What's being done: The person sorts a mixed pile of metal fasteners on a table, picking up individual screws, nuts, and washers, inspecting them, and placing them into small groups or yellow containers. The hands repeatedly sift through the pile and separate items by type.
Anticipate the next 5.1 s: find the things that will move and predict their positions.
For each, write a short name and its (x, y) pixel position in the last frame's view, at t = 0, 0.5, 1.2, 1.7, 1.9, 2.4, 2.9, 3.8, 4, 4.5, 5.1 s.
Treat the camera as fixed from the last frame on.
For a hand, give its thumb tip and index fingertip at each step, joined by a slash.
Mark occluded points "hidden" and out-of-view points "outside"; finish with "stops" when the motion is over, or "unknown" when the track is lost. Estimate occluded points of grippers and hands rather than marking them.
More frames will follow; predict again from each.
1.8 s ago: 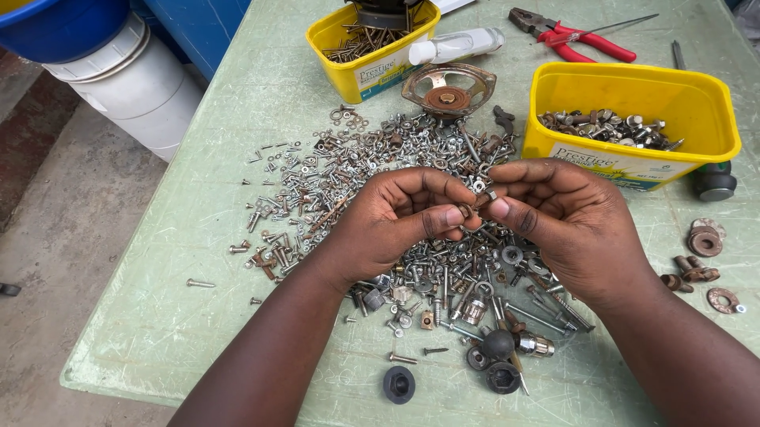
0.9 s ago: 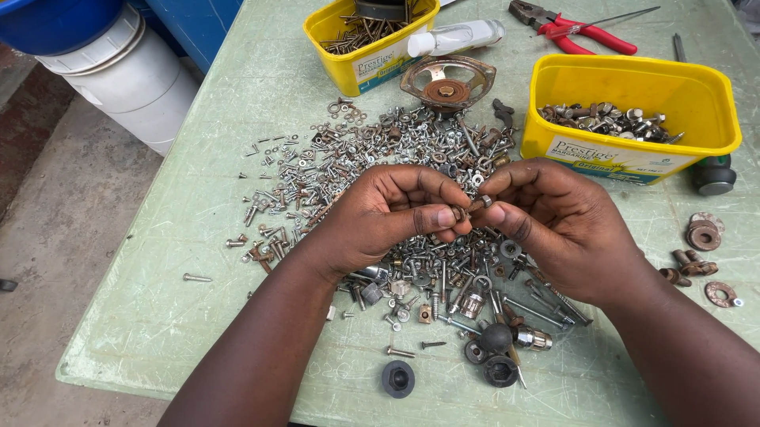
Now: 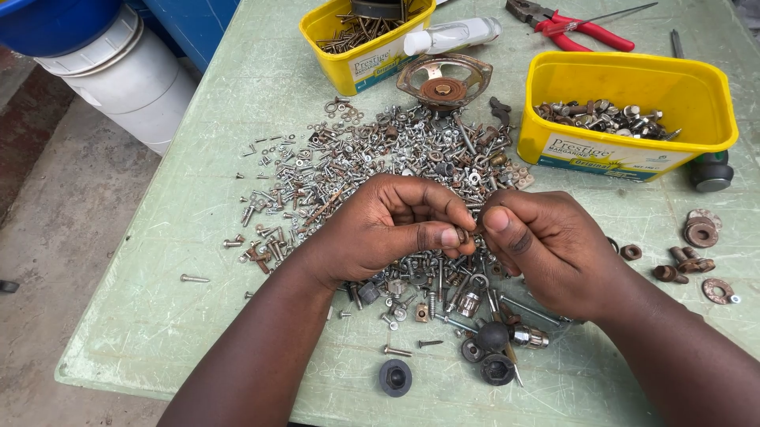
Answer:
rusty bolt: (468, 234) (462, 207) (456, 206) (460, 211) (461, 208) (465, 214) (466, 210) (458, 210) (453, 211) hidden hidden
steel hex nut: (481, 225) (479, 217) (475, 206) (470, 213) (473, 208) (477, 209) (481, 210) (469, 212) (460, 219) hidden hidden
left hand: (457, 239)/(467, 223) (449, 215)/(461, 201) (457, 219)/(445, 222) (457, 215)/(432, 236) (458, 214)/(433, 234) (464, 223)/(442, 228) (465, 221)/(444, 218) (455, 213)/(421, 239) (451, 210)/(419, 235) (436, 189)/(409, 222) (440, 197)/(418, 221)
right hand: (492, 217)/(509, 259) (510, 197)/(490, 212) (476, 219)/(478, 206) (486, 214)/(474, 205) (471, 222)/(474, 202) (482, 220)/(489, 236) (487, 190)/(492, 253) (480, 214)/(472, 219) (477, 218)/(468, 219) (461, 257)/(463, 251) (464, 248)/(464, 247)

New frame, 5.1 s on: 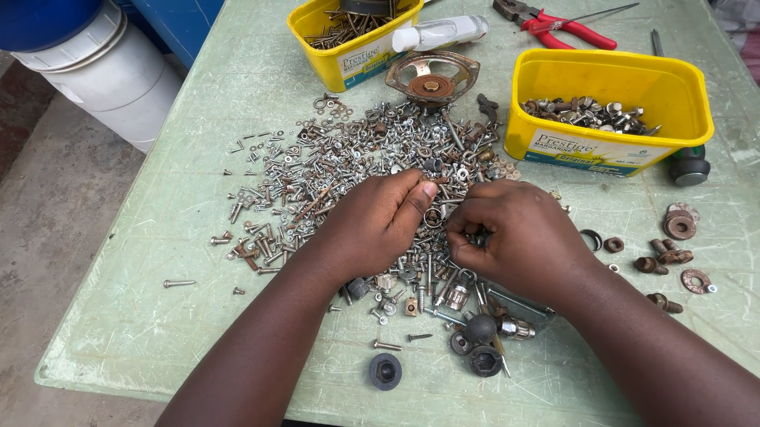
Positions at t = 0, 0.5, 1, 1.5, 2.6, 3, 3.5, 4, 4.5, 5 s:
left hand: (432, 188)/(410, 213) (446, 211)/(426, 227) (446, 210)/(426, 229) (447, 210)/(431, 223) (461, 213)/(443, 217) (451, 208)/(424, 224) (462, 215)/(433, 234) (460, 211)/(436, 211) (454, 208)/(436, 206) (460, 204)/(435, 230)
right hand: (455, 240)/(455, 239) (472, 212)/(471, 217) (472, 207)/(463, 193) (463, 211)/(461, 199) (471, 194)/(490, 233) (468, 214)/(472, 203) (479, 216)/(473, 197) (478, 205)/(472, 213) (476, 181)/(476, 231) (471, 191)/(491, 226)

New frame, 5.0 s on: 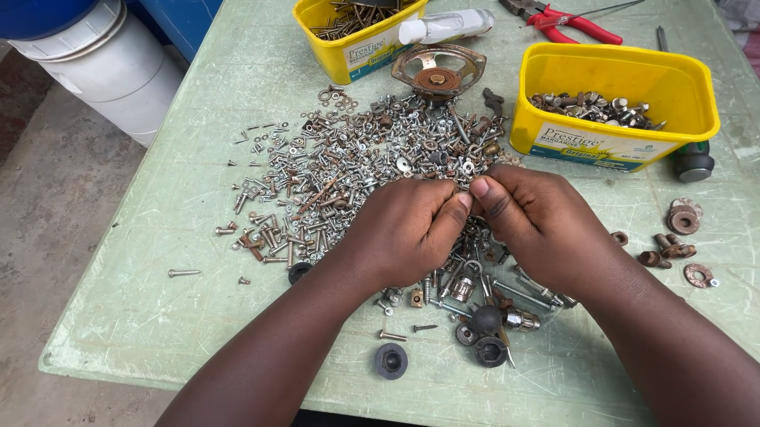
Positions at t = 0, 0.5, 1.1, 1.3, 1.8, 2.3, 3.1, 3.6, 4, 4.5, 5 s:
rusty bolt: (464, 190) (460, 190) (452, 194) (455, 201) (454, 210) (461, 207) (463, 207) (461, 203) (415, 147) (323, 79) (150, 58)
black round cap: hidden hidden hidden hidden (515, 215) (515, 215) (515, 215) (520, 170) (522, 174) (522, 174) hidden
left hand: (466, 200)/(440, 226) (460, 194)/(425, 225) (445, 195)/(412, 224) (451, 208)/(419, 231) (457, 226)/(426, 243) (462, 221)/(428, 236) (463, 222)/(423, 233) (464, 218)/(424, 231) (413, 162)/(417, 170) (331, 93)/(347, 117) (161, 72)/(204, 109)
right hand: (477, 187)/(497, 223) (496, 200)/(483, 199) (479, 206)/(482, 192) (485, 234)/(475, 223) (520, 274)/(528, 277) (600, 204)/(602, 210) (605, 198)/(602, 198) (517, 196)/(514, 158) (546, 186)/(537, 154) (532, 173)/(528, 160) (512, 192)/(505, 174)

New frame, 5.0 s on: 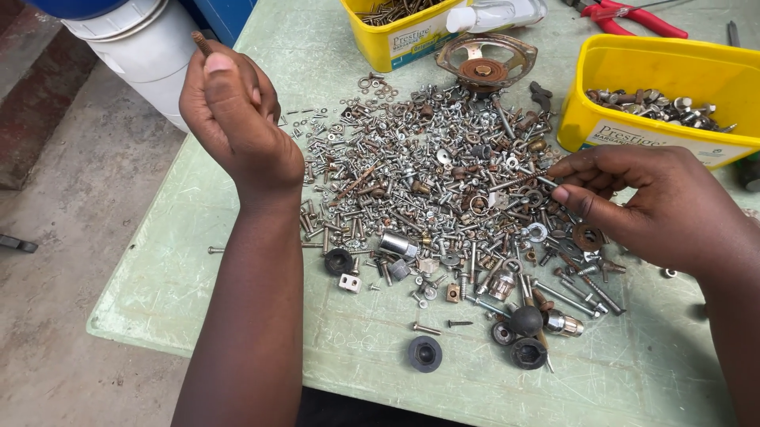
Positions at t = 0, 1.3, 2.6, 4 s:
rusty bolt: (203, 44) (363, 74) (351, 228) (390, 235)
left hand: (213, 59)/(251, 98) (365, 84)/(377, 80) (357, 238)/(367, 230) (400, 243)/(399, 237)
right hand: (561, 200)/(552, 181) (543, 209)/(541, 185) (537, 244)/(532, 226) (539, 216)/(528, 201)

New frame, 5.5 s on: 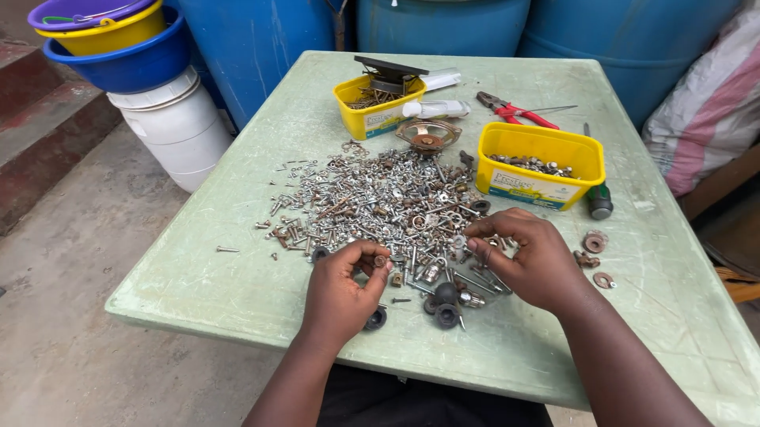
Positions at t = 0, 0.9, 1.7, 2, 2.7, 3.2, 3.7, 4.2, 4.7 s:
rusty bolt: (379, 261) (434, 256) (414, 272) (416, 266) (409, 254) (414, 261) (412, 250) (409, 245) (405, 249)
rusty brown nut: (535, 258) (535, 258) (535, 258) (535, 258) (528, 231) (523, 212) (442, 241) (422, 231) (409, 253)
left hand: (385, 267)/(390, 257) (433, 256)/(442, 251) (418, 268)/(422, 266) (419, 264)/(424, 261) (411, 258)/(415, 248) (428, 268)/(414, 255) (421, 257)/(409, 244) (420, 249)/(402, 239) (417, 252)/(398, 240)
right hand: (471, 242)/(467, 235) (600, 229)/(589, 216) (572, 231)/(561, 219) (539, 237)/(531, 226) (514, 238)/(510, 228) (531, 213)/(518, 200) (445, 241)/(440, 220) (432, 233)/(423, 217) (418, 242)/(408, 234)

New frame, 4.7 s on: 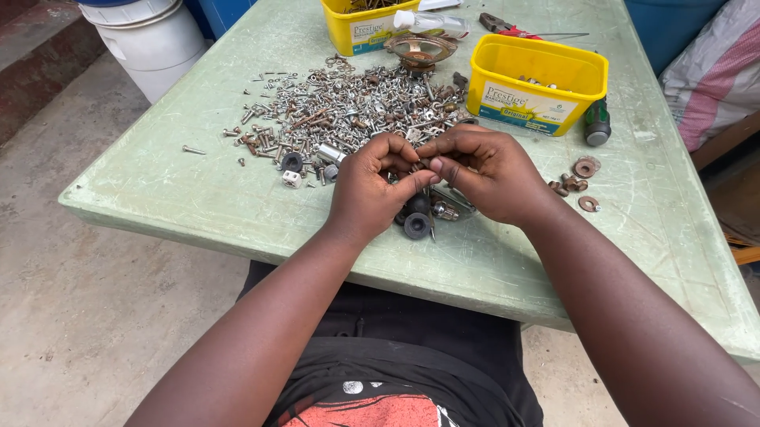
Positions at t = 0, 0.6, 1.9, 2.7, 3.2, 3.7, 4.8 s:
rusty brown nut: (427, 160) hidden hidden (556, 171) stops
small silver nut: hidden hidden (466, 147) (434, 160) (435, 163) (439, 164) (442, 166)
left hand: (433, 170)/(414, 156) (432, 183)/(419, 172) (429, 169)/(426, 153) (422, 162)/(424, 151) (426, 163)/(425, 154) (433, 167)/(431, 156) (431, 165)/(431, 155)
right hand: (436, 159)/(425, 150) (522, 162)/(512, 157) (466, 160)/(464, 136) (443, 167)/(437, 153) (442, 167)/(435, 153) (445, 160)/(443, 166) (446, 166)/(443, 160)

